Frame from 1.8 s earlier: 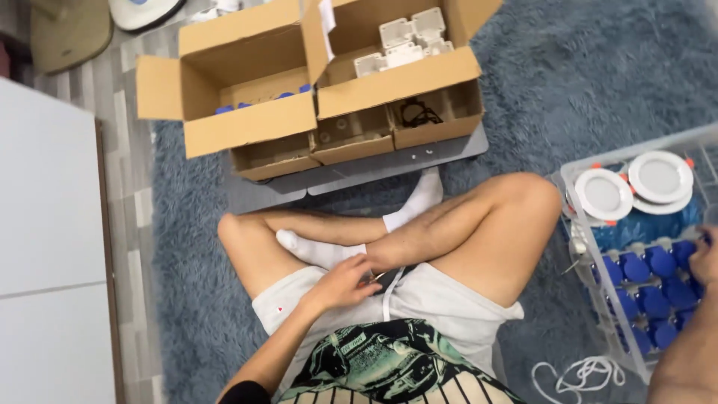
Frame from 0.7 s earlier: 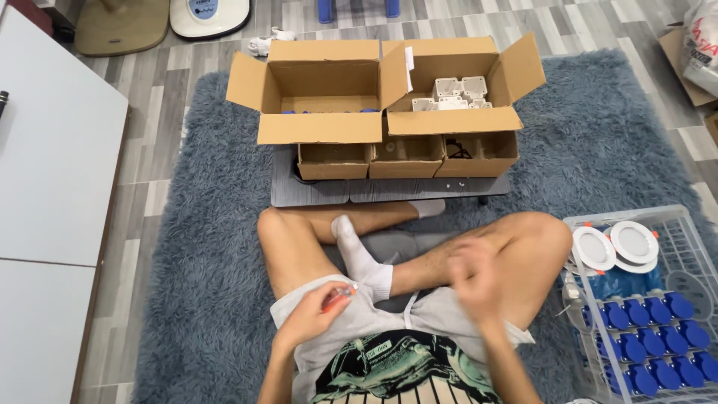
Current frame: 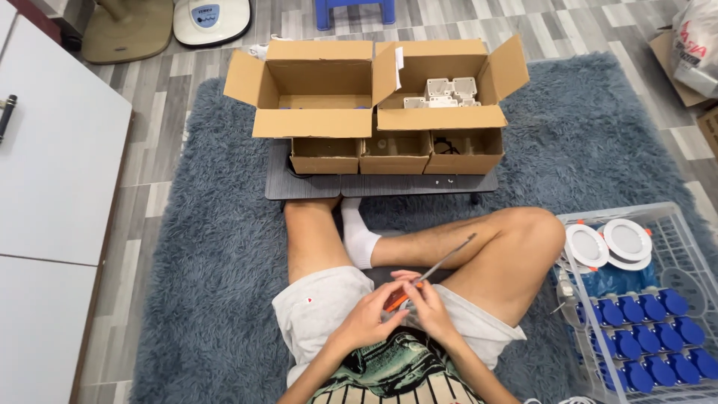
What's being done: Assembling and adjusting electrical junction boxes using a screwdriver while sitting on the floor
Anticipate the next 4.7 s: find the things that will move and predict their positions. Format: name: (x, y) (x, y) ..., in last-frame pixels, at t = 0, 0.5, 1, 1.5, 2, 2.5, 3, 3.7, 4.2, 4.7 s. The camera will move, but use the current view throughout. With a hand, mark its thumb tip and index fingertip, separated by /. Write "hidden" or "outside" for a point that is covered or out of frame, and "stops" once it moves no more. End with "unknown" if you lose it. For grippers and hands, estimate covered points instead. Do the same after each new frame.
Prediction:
orange-handled screwdriver: (420, 279) (470, 271) (458, 268) (446, 261) (405, 257) (379, 275) (379, 280) (381, 277) (383, 281) (387, 283)
gray lap table with cardboard boxes: (381, 184) (381, 184) (381, 184) (394, 196) (391, 214) (389, 223) stops
blue-capped socket: hidden hidden hidden hidden hidden (339, 126) (339, 126) (338, 118) (338, 112) (292, 177)
left hand: (403, 314)/(408, 281) (396, 274)/(398, 260) (362, 189)/(347, 199) (364, 188)/(369, 189) (359, 207)/(367, 209) (351, 229)/(365, 230) (336, 177)/(345, 166) (361, 163)/(360, 144) (343, 118)/(342, 123) (298, 181)/(307, 163)
right hand: (409, 287)/(397, 278) (460, 278)/(453, 281) (454, 274)/(446, 275) (442, 267)/(435, 269) (409, 274)/(406, 273) (390, 268)/(390, 259) (391, 274)/(392, 265) (395, 265)/(396, 264) (399, 265)/(398, 261) (472, 157)/(472, 160)

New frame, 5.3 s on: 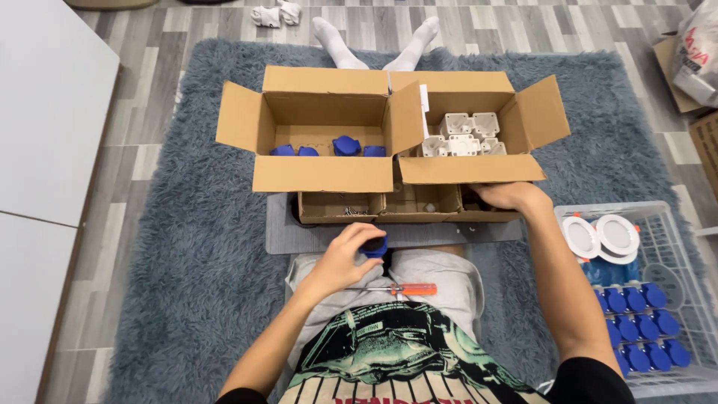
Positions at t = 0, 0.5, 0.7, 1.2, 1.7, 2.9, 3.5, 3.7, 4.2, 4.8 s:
blue-capped socket: (374, 245) (387, 237) (388, 236) (383, 237) (381, 236) (390, 219) (392, 236) stops
black rubber gasket: hidden hidden hidden hidden (485, 200) (394, 237) stops
left hand: (381, 264)/(385, 238) (389, 250)/(394, 239) (391, 250)/(396, 239) (385, 251)/(392, 238) (387, 249)/(390, 232) (384, 239)/(389, 239) stops
right hand: (467, 178)/(477, 173) (467, 204)/(486, 186) (476, 198)/(486, 189) (482, 193)/(493, 182) (487, 197)/(484, 191) (400, 240)/(398, 237) (404, 238)/(401, 237) (403, 240)/(401, 238) stops

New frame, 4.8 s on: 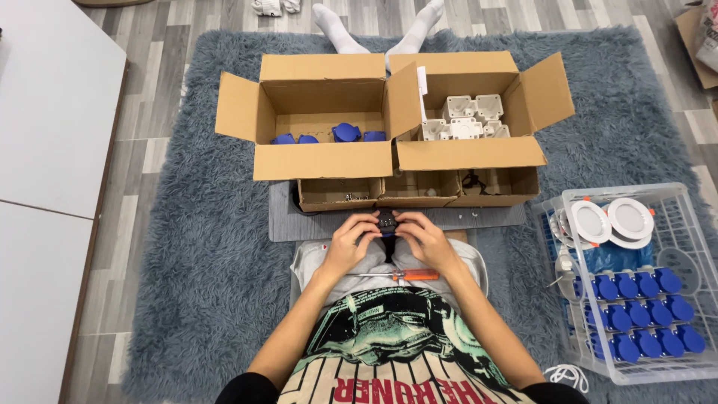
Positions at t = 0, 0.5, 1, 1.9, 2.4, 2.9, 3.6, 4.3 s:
blue-capped socket: (386, 224) (388, 223) (386, 220) (397, 233) (400, 236) (400, 230) (397, 240) (386, 245)
black rubber gasket: (386, 223) (388, 223) (386, 220) (397, 233) (399, 237) (400, 231) (396, 241) (387, 247)
left hand: (379, 230)/(380, 232) (382, 236)/(380, 235) (387, 236)/(374, 214) (394, 246)/(386, 220) (396, 249)/(389, 220) (399, 244)/(389, 216) (396, 254)/(389, 220) (372, 241)/(383, 221)
right hand: (398, 229)/(396, 231) (398, 232)/(397, 232) (398, 230)/(398, 228) (409, 224)/(407, 222) (411, 226)/(410, 225) (411, 222)/(412, 222) (408, 230)/(409, 229) (482, 401)/(464, 390)

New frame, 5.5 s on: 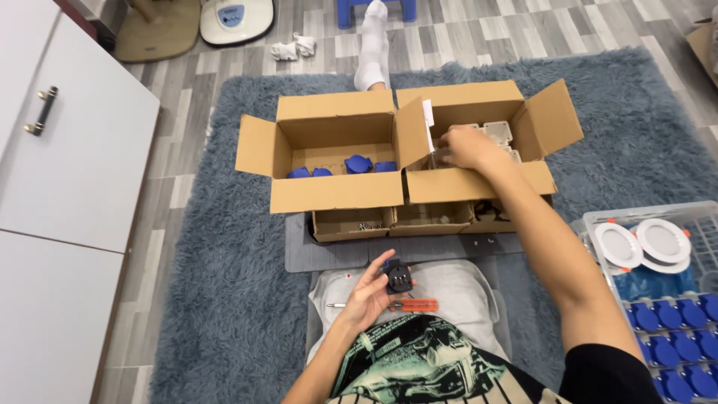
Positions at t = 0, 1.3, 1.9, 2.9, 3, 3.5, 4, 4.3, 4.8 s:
blue-capped socket: (398, 277) (365, 262) (401, 283) (373, 281) (370, 282) (374, 285) (375, 282) (374, 280) (371, 277)
black rubber gasket: (398, 277) (368, 264) hidden hidden hidden hidden hidden hidden hidden
white junction box: (444, 157) (438, 260) (416, 280) (387, 275) stops
left hand: (385, 275)/(391, 249) (368, 277)/(359, 245) (408, 305)/(408, 278) (381, 279)/(382, 253) (377, 279)/(378, 255) (384, 286)/(381, 265) (385, 282)/(383, 263) (383, 280)/(383, 263) (379, 275)/(380, 259)
right hand: (442, 157)/(444, 146) (431, 293)/(432, 233) (411, 303)/(405, 265) (396, 299)/(388, 254) (407, 267)/(402, 233) (417, 222)/(419, 218) (412, 213)/(416, 212) (428, 215)/(421, 211) (436, 238)/(434, 231)

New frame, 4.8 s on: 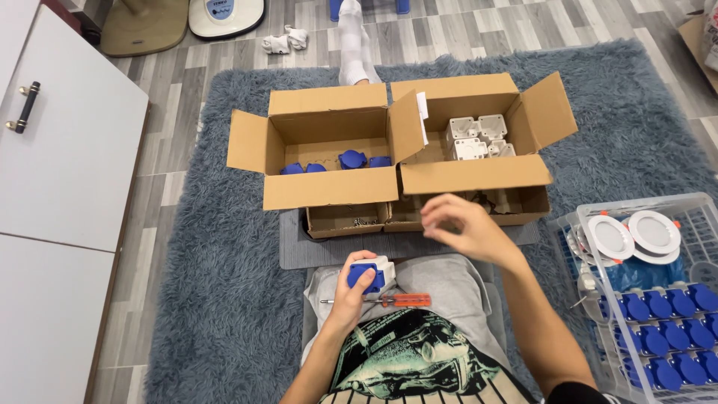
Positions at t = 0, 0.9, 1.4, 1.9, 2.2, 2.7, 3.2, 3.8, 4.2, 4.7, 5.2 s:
orange-handled screwdriver: (384, 300) (384, 300) (384, 300) (384, 300) (384, 300) (384, 300) (384, 300) (377, 303) (373, 304) (390, 309) (406, 288)
blue-capped socket: (365, 277) (370, 279) (372, 280) (374, 281) (382, 287) (400, 295) (401, 317) (364, 262) (374, 260) stops
white junction box: (377, 270) (379, 269) (380, 270) (382, 271) (385, 272) (398, 275) (407, 296) (378, 254) stops
small translucent cable plug: (427, 228) (396, 273) (397, 275) (401, 276) (406, 276) hidden hidden (390, 256) (393, 249) (393, 250) hidden
left hand: (373, 275)/(373, 259) (378, 277)/(377, 259) (380, 279)/(377, 260) (384, 281)/(381, 260) (401, 286)/(389, 261) (421, 298)/(406, 266) (418, 308)/(423, 295) (387, 267)/(375, 242) stops
right hand: (429, 237)/(426, 230) (405, 289)/(397, 277) (408, 287)/(401, 271) (407, 286)/(403, 274) (405, 282)/(405, 276) (416, 260)/(412, 275) (405, 255)/(410, 288) (381, 309)/(381, 302) (379, 314)/(373, 302) (412, 314)/(407, 302) (437, 289)/(432, 272)

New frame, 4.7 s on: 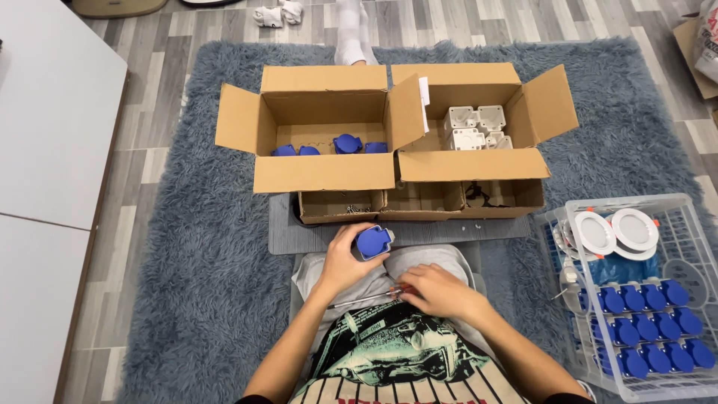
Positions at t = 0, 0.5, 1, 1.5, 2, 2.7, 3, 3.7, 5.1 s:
orange-handled screwdriver: (387, 294) (412, 274) (411, 186) (393, 194) (402, 195) (443, 195) (446, 195) (454, 192) (444, 198)
left hand: (385, 256)/(373, 226) (386, 255)/(372, 225) (388, 256)/(371, 222) (390, 255)/(380, 223) (390, 252)/(376, 220) (352, 209)/(351, 193) (348, 204)/(354, 196) (331, 198)/(345, 192) (339, 212)/(336, 209)
right hand: (406, 299)/(400, 286) (435, 275)/(431, 258) (430, 189)/(443, 167) (398, 197)/(404, 171) (406, 199)/(411, 172) (471, 194)/(494, 171) (474, 194)/(497, 172) (485, 191)/(509, 170) (479, 198)/(505, 173)

